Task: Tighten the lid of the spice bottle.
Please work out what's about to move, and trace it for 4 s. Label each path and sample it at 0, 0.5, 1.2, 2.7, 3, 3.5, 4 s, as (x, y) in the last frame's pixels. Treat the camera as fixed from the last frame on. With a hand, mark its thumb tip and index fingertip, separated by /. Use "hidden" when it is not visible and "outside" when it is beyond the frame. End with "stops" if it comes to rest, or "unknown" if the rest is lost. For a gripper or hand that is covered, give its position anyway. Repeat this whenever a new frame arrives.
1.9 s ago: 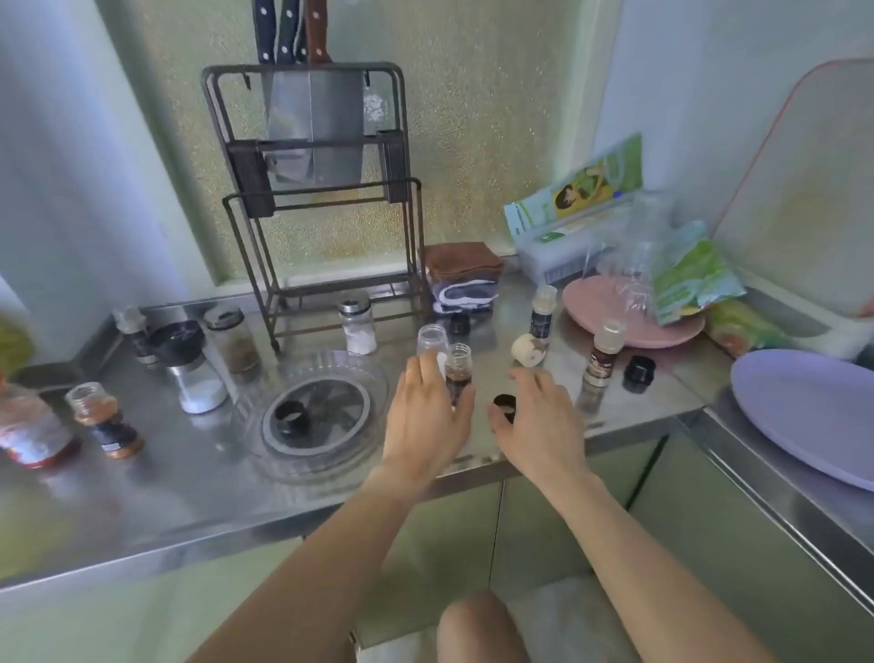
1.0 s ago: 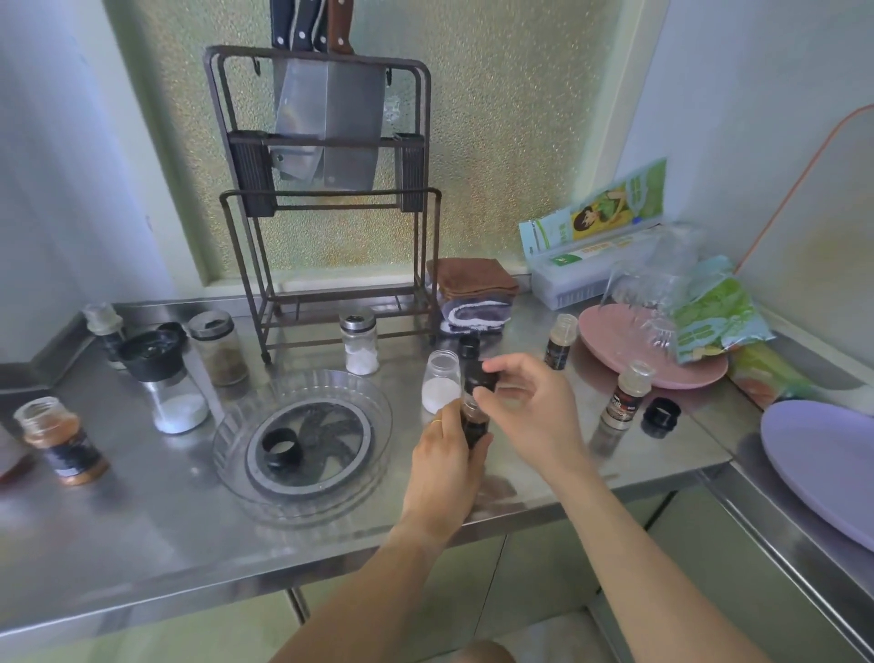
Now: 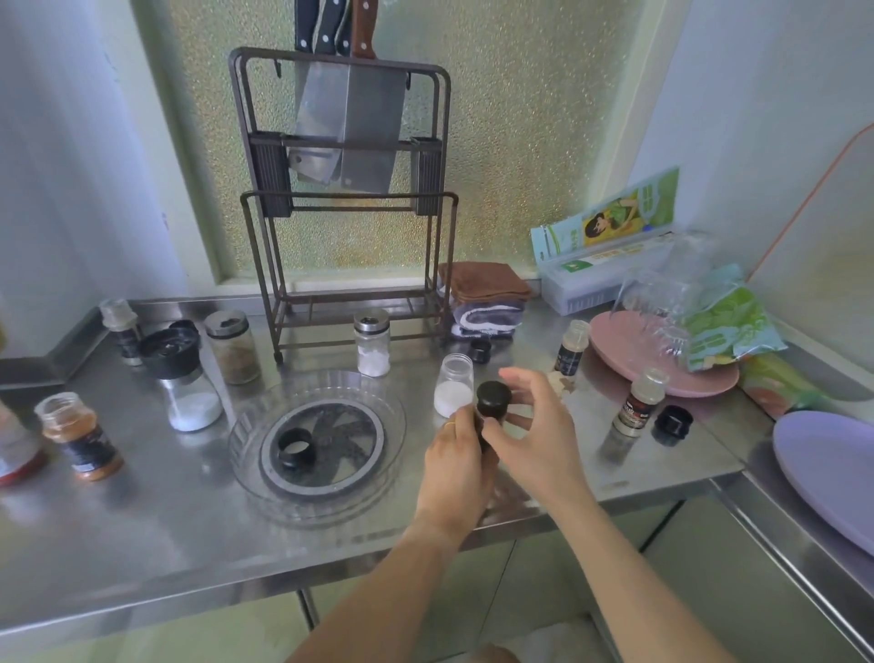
beige jar lid: (557, 383) (557, 383) (557, 383) (479, 348) (475, 351) stops
left hand: (485, 437)/(484, 418) (490, 433)/(482, 413) (468, 442)/(468, 422) (463, 386)/(466, 369) stops
right hand: (482, 421)/(501, 374) (488, 415)/(494, 377) (470, 415)/(479, 386) (488, 351)/(461, 330) (483, 355)/(464, 344) (462, 364)/(484, 344) (463, 354)/(478, 339)

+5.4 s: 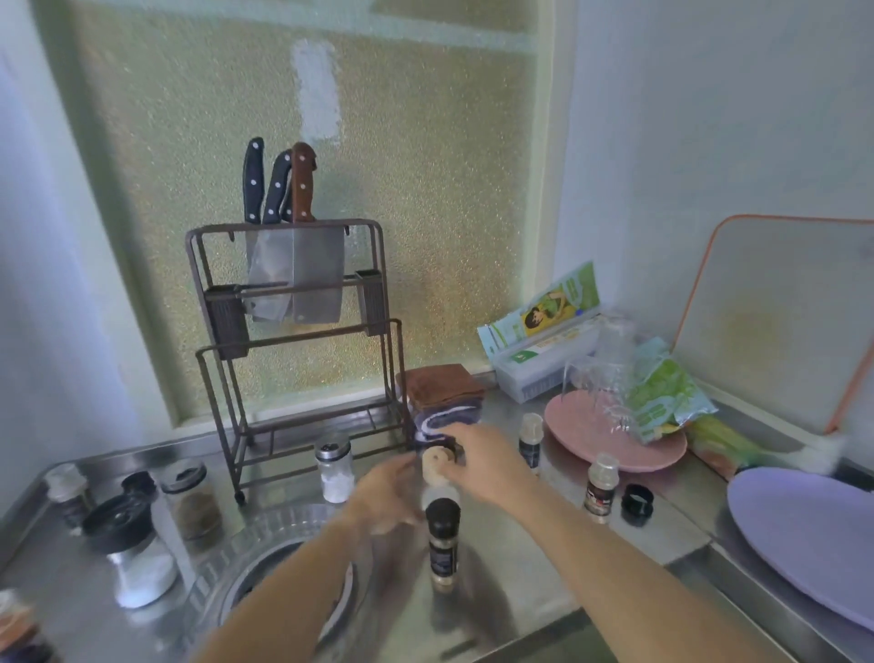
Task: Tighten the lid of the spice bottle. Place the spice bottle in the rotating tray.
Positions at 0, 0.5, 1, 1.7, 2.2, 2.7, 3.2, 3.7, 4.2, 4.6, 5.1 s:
spice bottle with red and black label: (601, 488) (601, 488) (600, 491) (535, 526) (524, 544) (522, 542) (521, 542) (521, 543) (521, 541) (525, 549) (523, 556)
black bottle cap: (638, 500) (638, 500) (636, 502) (543, 489) (528, 511) stops
left hand: (423, 521)/(428, 466) (596, 487)/(592, 474) (621, 514)/(594, 479) (547, 550)/(546, 531) (535, 562)/(530, 546) (535, 560)/(527, 544) (535, 560)/(527, 545) (534, 560)/(528, 547) (534, 562)/(529, 551) (532, 590)/(502, 515) (413, 417)/(417, 416)
right hand: (438, 459)/(439, 430) (598, 538)/(595, 537) (633, 511)/(623, 473) (546, 512)/(547, 484) (532, 533)/(523, 501) (522, 526)/(526, 496) (516, 531)/(523, 486) (515, 535)/(523, 487) (519, 525)/(524, 497) (510, 526)/(528, 492) (459, 448)/(437, 436)

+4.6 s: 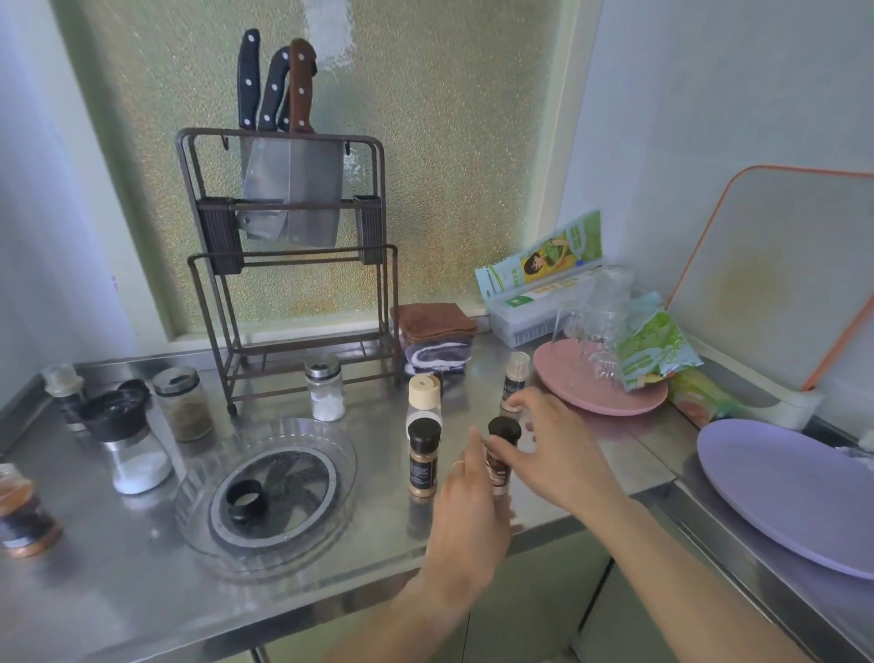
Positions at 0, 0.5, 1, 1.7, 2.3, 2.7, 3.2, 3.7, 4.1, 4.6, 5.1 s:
black-labeled bottle of pale spice: (516, 379) (516, 379) (516, 379) (515, 378) (497, 301) (317, 393) (216, 479) (214, 483) (259, 449) (389, 442) (399, 449)
black bottle cap: (431, 381) (431, 381) (451, 345) (521, 356) (508, 286) (344, 366) (242, 441) (232, 450) (266, 417) (393, 408) (400, 417)
left hand: (500, 496)/(480, 430) (403, 339)/(406, 339) (432, 338)/(426, 344) (523, 385)/(504, 376) (515, 317)/(492, 300) (341, 409)/(337, 380) (233, 495)/(227, 458) (226, 501)/(217, 468) (267, 459)/(246, 440) (263, 469)/(252, 439) (265, 439)/(250, 418)
right hand: (485, 439)/(506, 411) (445, 374)/(425, 362) (453, 354)/(444, 335) (528, 368)/(526, 352) (517, 300)/(492, 271) (324, 390)/(339, 365) (178, 479)/(245, 442) (203, 498)/(234, 447) (240, 443)/(242, 405) (383, 426)/(394, 412) (372, 385)/(384, 368)

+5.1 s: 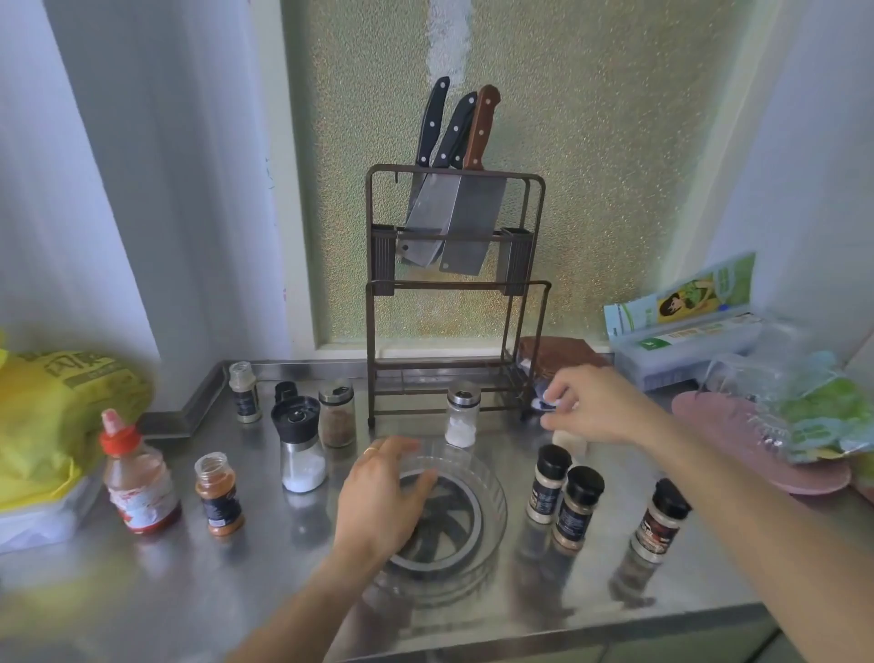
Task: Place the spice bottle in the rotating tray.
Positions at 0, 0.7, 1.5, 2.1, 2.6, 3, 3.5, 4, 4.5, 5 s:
glass salt shaker with metal lid: (462, 416) (475, 415) (496, 421) stops
bottle of orange spice: (218, 495) (218, 495) (218, 495) (218, 495) (218, 495) (218, 495) (221, 492) (255, 399) (255, 409) (258, 501)
black bottle cap: (285, 391) (285, 391) (285, 391) (285, 391) (285, 391) (285, 391) (285, 391) (287, 385) (279, 360) (260, 446)
left hand: (434, 466)/(416, 441) (490, 431)/(472, 417) (479, 436)/(462, 408) (323, 448)/(290, 429) (326, 449)/(302, 435) (328, 466)/(282, 432) (246, 507)/(200, 474) (266, 403)/(251, 390) (264, 421)/(248, 401) (275, 519)/(256, 497)
right hand: (539, 426)/(547, 409) (483, 419)/(469, 389) (481, 411)/(493, 371) (301, 437)/(269, 403) (298, 445)/(296, 404) (269, 438)/(271, 384) (280, 356)/(282, 347) (280, 390)/(276, 365) (277, 372)/(266, 360) (254, 466)/(225, 432)

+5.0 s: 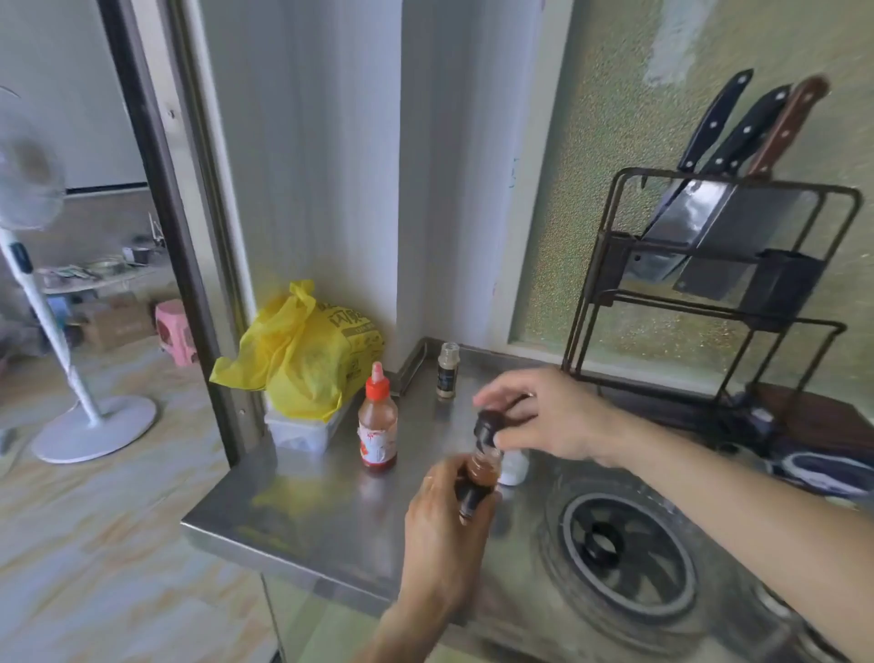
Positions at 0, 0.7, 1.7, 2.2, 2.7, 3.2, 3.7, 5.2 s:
bottle of orange spice: (478, 477) (501, 529) (498, 535) (500, 533) (503, 541) stops
black bottle cap: (490, 428) (514, 502) stops
black-labeled bottle of pale spice: (447, 370) (447, 370) (447, 370) (447, 370) (447, 370) (447, 361) (444, 360) (751, 565)
black bottle cap: (602, 544) (602, 544) (602, 544) (602, 544) (602, 544) (602, 544) (607, 543) (835, 559)
left hand: (496, 500)/(486, 474) (520, 553)/(508, 519) (521, 552)/(506, 520) (521, 553)/(508, 525) (522, 565)/(503, 517) (473, 368)/(432, 353) (463, 371)/(440, 364) (836, 632)/(802, 566)
right hand: (494, 446)/(473, 408) (514, 524)/(503, 497) (488, 520)/(527, 494) (506, 533)/(517, 501) (503, 526)/(530, 509) (601, 486)/(583, 446) (598, 555)/(579, 513) (844, 596)/(816, 542)

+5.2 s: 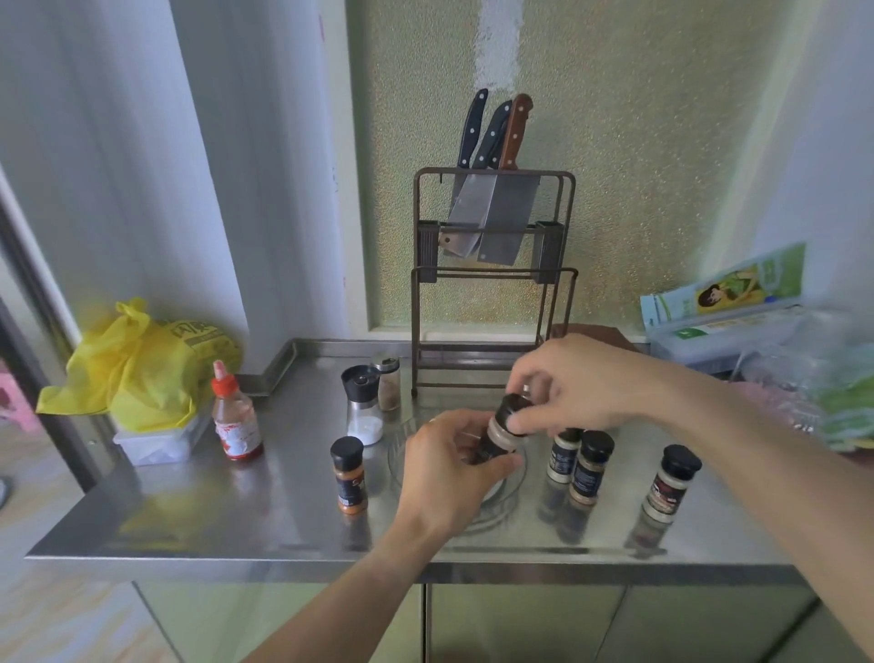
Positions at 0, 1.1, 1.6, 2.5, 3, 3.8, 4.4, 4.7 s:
glass salt grinder with black top: (363, 405) (363, 405) (363, 405) (363, 405) (355, 401) (466, 382) (461, 396) (471, 394)
black-labeled bottle of pale spice: (497, 439) (487, 454) (355, 369) (292, 461) stops
black bottle cap: (513, 411) (497, 426) (361, 340) (287, 433) stops
sauce squeeze bottle with red nozzle: (235, 418) (235, 418) (235, 418) (235, 418) (232, 405) (420, 398) (427, 397) (441, 419)
left hand: (520, 457)/(505, 424) (506, 472)/(497, 451) (382, 377)/(362, 357) (231, 442)/(206, 419) (253, 401)/(223, 403) (429, 385)/(421, 385) (443, 406)/(410, 372) (484, 360)/(461, 302)
right hand: (505, 428)/(503, 404) (488, 436)/(479, 411) (402, 372)/(396, 325) (365, 401)/(389, 376) (338, 392)/(359, 362) (453, 377)/(471, 346) (439, 401)/(464, 348) (505, 355)/(532, 312)

